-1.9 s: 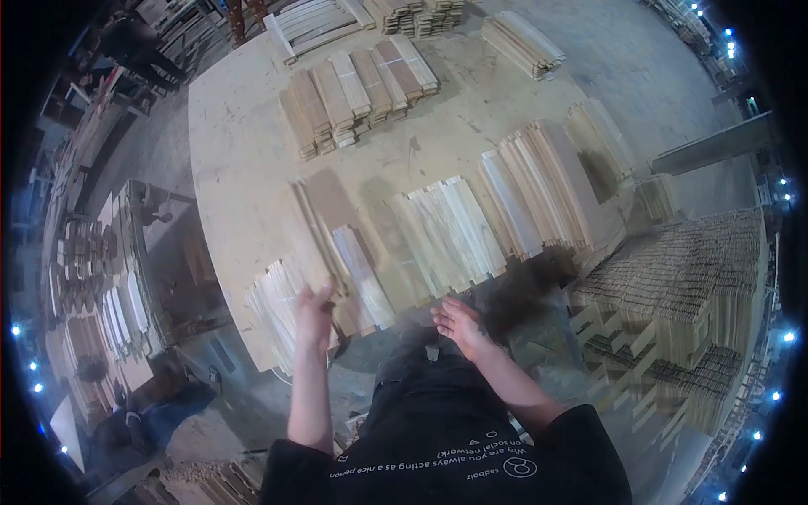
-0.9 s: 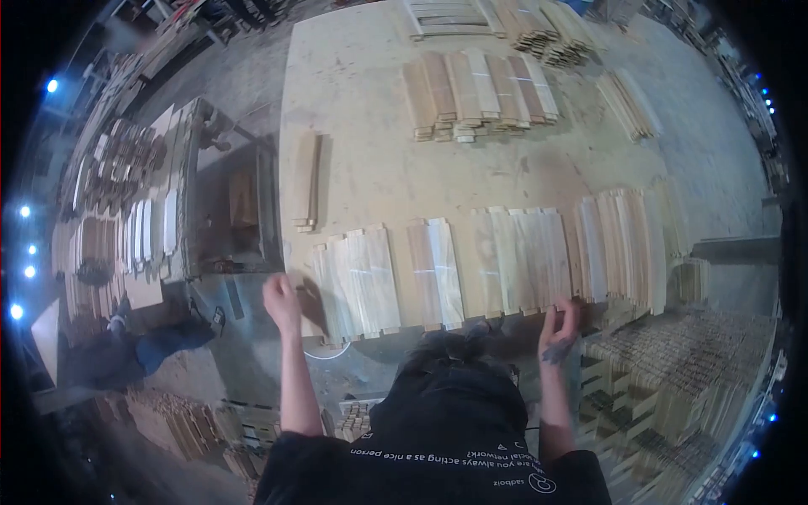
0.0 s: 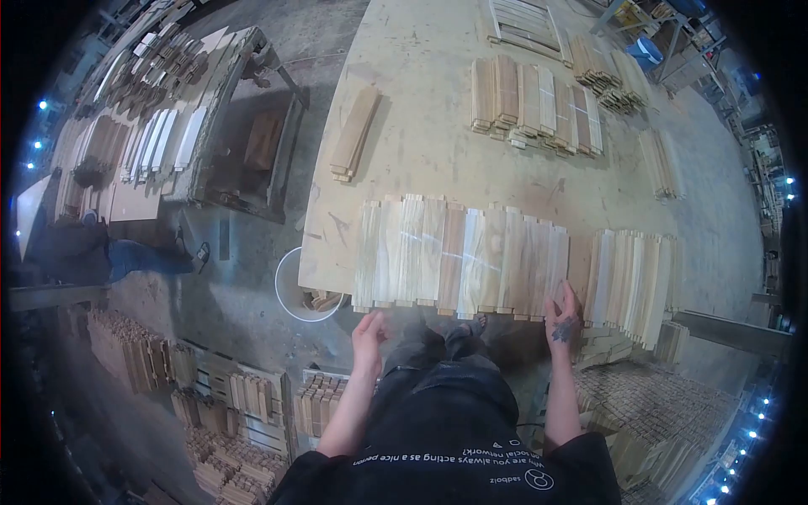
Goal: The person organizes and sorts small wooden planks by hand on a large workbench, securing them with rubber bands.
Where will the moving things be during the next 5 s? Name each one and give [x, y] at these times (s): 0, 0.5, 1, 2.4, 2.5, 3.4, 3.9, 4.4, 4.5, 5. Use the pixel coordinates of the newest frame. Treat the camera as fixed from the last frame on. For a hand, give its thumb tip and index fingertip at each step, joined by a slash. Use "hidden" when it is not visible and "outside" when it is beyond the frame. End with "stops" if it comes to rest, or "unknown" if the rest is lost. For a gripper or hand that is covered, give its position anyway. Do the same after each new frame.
single pale plank: hidden [391, 229] [347, 133] [350, 125] stops
large batch of pale planks: [461, 259] [489, 255] [504, 253] [497, 277] [493, 279] [512, 275] [525, 277] [528, 272] [524, 272] [516, 272]
left hand: [379, 314]/[384, 311] [381, 287]/[387, 295] [334, 166]/[339, 177] [371, 300]/[370, 313] [384, 303]/[382, 313] [442, 313]/[442, 316] [474, 306]/[473, 305] [493, 304]/[490, 302] [492, 307]/[489, 303] [454, 300]/[420, 273]
right hand: [551, 299]/[567, 282] [551, 300]/[568, 281] [551, 299]/[570, 282] [551, 326]/[557, 322] [548, 325]/[548, 323] [547, 321]/[544, 319] [537, 325]/[537, 320] [523, 327]/[522, 334] [523, 318]/[516, 327] [525, 320]/[506, 320]

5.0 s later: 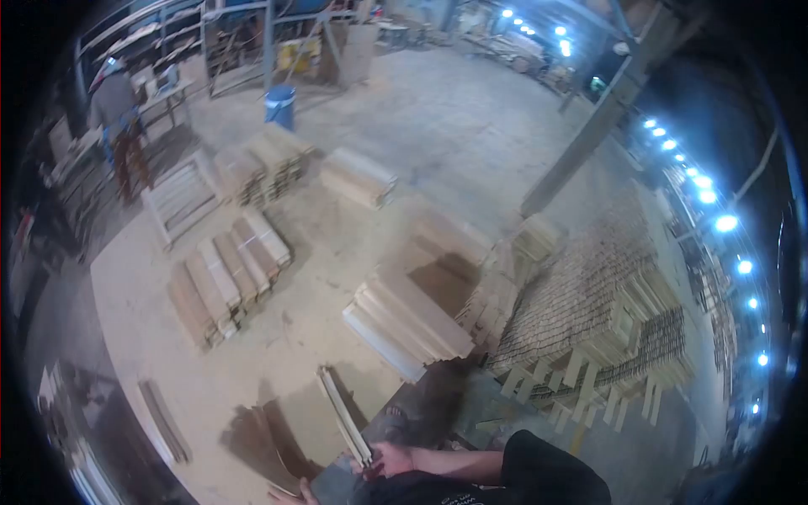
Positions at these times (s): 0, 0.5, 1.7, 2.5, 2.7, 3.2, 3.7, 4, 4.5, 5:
large batch of pale planks: [300, 438] [298, 433] [266, 415] [173, 302] stops
batch of mixed light planks: [417, 313] [417, 313] [417, 313] [417, 313] [417, 313] [410, 316] [353, 374] [321, 397] [299, 416] [283, 435]
left hand: [302, 480]/[267, 484] [323, 478]/[283, 468] [292, 434]/[252, 435] [165, 298]/[173, 303] [157, 319]/[164, 321] [391, 352]/[386, 346] [356, 393]/[352, 395] [310, 425]/[289, 432] [276, 464]/[258, 469] [232, 494]/[213, 500]
right hand: [362, 439]/[347, 455] [326, 463]/[316, 490] [361, 419]/[359, 435] [410, 396]/[402, 383] [452, 357]/[445, 335] [472, 318]/[444, 318] [405, 411]/[385, 380] [368, 411]/[359, 387] [338, 434]/[320, 402] [349, 420]/[333, 386]

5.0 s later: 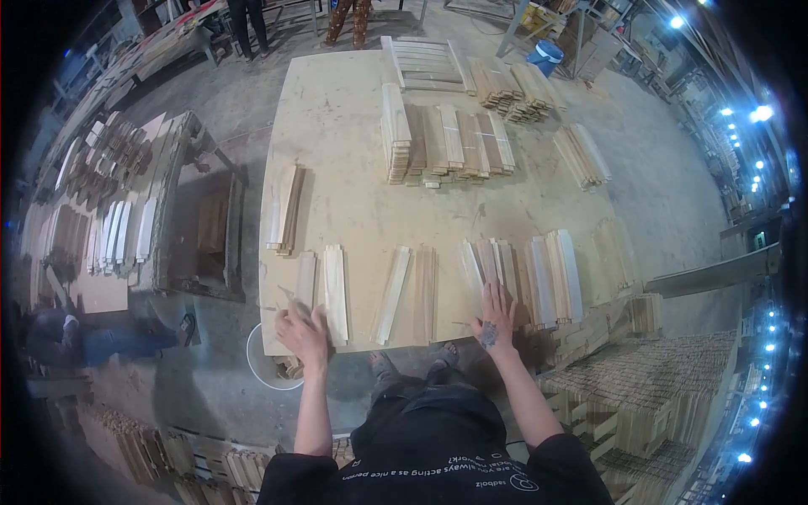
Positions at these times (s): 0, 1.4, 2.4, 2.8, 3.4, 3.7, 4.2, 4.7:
batch of mixed light planks: [414, 293] [396, 289] [409, 286] [416, 291] [416, 289] [422, 287] stops
pinkish tan plank: [304, 284] [306, 300] [306, 300] [306, 293] [363, 290] [364, 294] [343, 278] [382, 289]
left hand: [316, 310]/[292, 303] [378, 318]/[368, 309] [391, 320]/[384, 303] [311, 314]/[293, 305] [365, 317]/[355, 304] [373, 341]/[355, 327] [335, 312]/[329, 312] [406, 326]/[373, 310]
right hand: [474, 320]/[489, 285] [419, 314]/[429, 289] [463, 316]/[474, 289] [445, 319]/[454, 288] [447, 316]/[458, 291] [483, 318]/[493, 296] [491, 320]/[502, 299] [481, 323]/[495, 300]

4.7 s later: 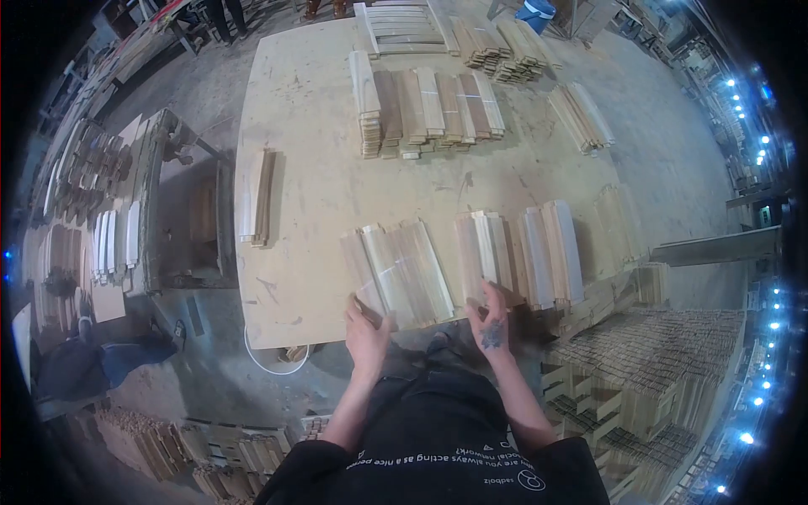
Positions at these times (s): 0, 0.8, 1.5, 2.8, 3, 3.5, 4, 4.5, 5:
batch of mixed light planks: [398, 274] [410, 272] [411, 266] [420, 265] [414, 266] [413, 271] [428, 276] [433, 273] [414, 272]
reddish brown planks: [468, 259] [284, 198] stops
cream plank with white mark: hidden [397, 256] [397, 256] [397, 256] [397, 256] [397, 256] [397, 256] [384, 254] [330, 216]
left hand: [386, 314]/[351, 298] [282, 227]/[277, 218] [442, 301]/[411, 281] [438, 279]/[425, 265] [448, 282]/[426, 268] [417, 278]/[393, 269] [425, 273]/[415, 268] [380, 274]/[370, 283] [340, 254]/[319, 238]
right hand: [469, 306]/[484, 281] [467, 296]/[480, 262] [442, 320]/[439, 302] [463, 311]/[458, 299] [450, 322]/[447, 304] [486, 291]/[496, 278] [472, 312]/[460, 300] [476, 298]/[472, 290] [461, 302]/[457, 288]

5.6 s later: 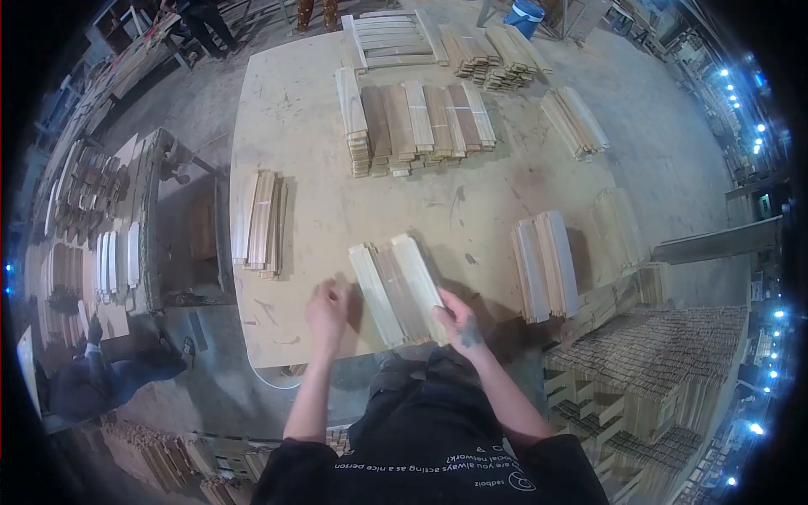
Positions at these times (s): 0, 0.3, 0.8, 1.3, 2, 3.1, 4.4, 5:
batch of mixed light planks: [399, 290] [397, 290] [410, 318] [416, 320] [418, 318] [419, 322] [325, 169] [336, 138]
whitish plank: [372, 294] [376, 289] [390, 317] [400, 322] [267, 238] [245, 218] stops
left hand: [346, 290]/[332, 283] [391, 314]/[370, 297] [407, 353]/[388, 348] [409, 351]/[406, 347] [281, 279]/[261, 270] [407, 343]/[409, 333] [320, 182]/[326, 193] [424, 249]/[425, 253]
right hand: [434, 311]/[439, 291] [424, 315]/[425, 289] [438, 356]/[447, 350] [440, 349]/[439, 353] [433, 355]/[433, 350] [419, 353]/[422, 362] [548, 286]/[538, 280] [558, 276]/[564, 267]

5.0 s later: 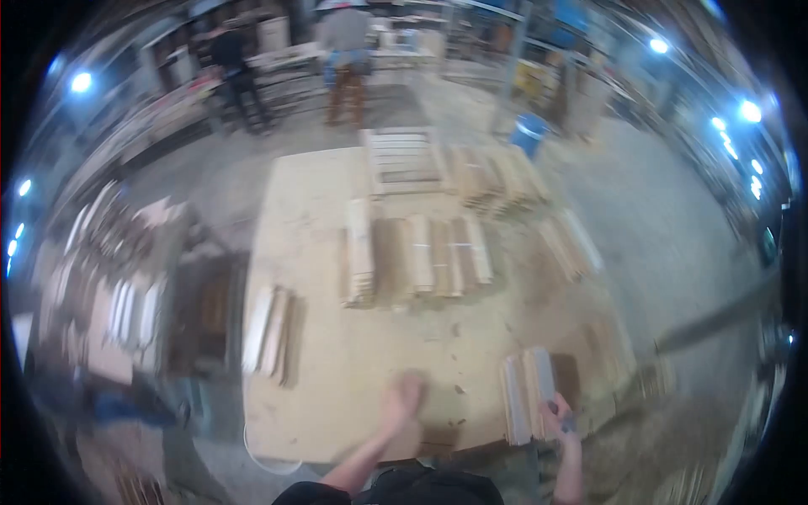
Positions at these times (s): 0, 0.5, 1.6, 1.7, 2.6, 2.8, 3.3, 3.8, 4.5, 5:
bunch of yellowish planks: [540, 390] [545, 382] [437, 401] [434, 401] stops
grey-white plank: hidden hidden [320, 405] [310, 405] [309, 407] [299, 407] [304, 411] stops
grey-white plank: hidden hidden [381, 414] [381, 414] [408, 405] [407, 405] [391, 411] stops
left hand: [416, 381]/[417, 383] [562, 411]/[553, 419] [324, 420]/[309, 417] [307, 418]/[296, 413] [323, 424]/[309, 415] [309, 427]/[289, 415] [331, 436]/[313, 424] [320, 438]/[313, 431] [315, 433]/[295, 424] [316, 433]/[297, 425]
right hand: [539, 404]/[548, 393] [557, 396]/[549, 391] [437, 436]/[446, 416] [418, 439]/[426, 421] [415, 420]/[421, 400] [411, 423]/[419, 401] [401, 434]/[405, 412] [413, 434]/[418, 411] stops

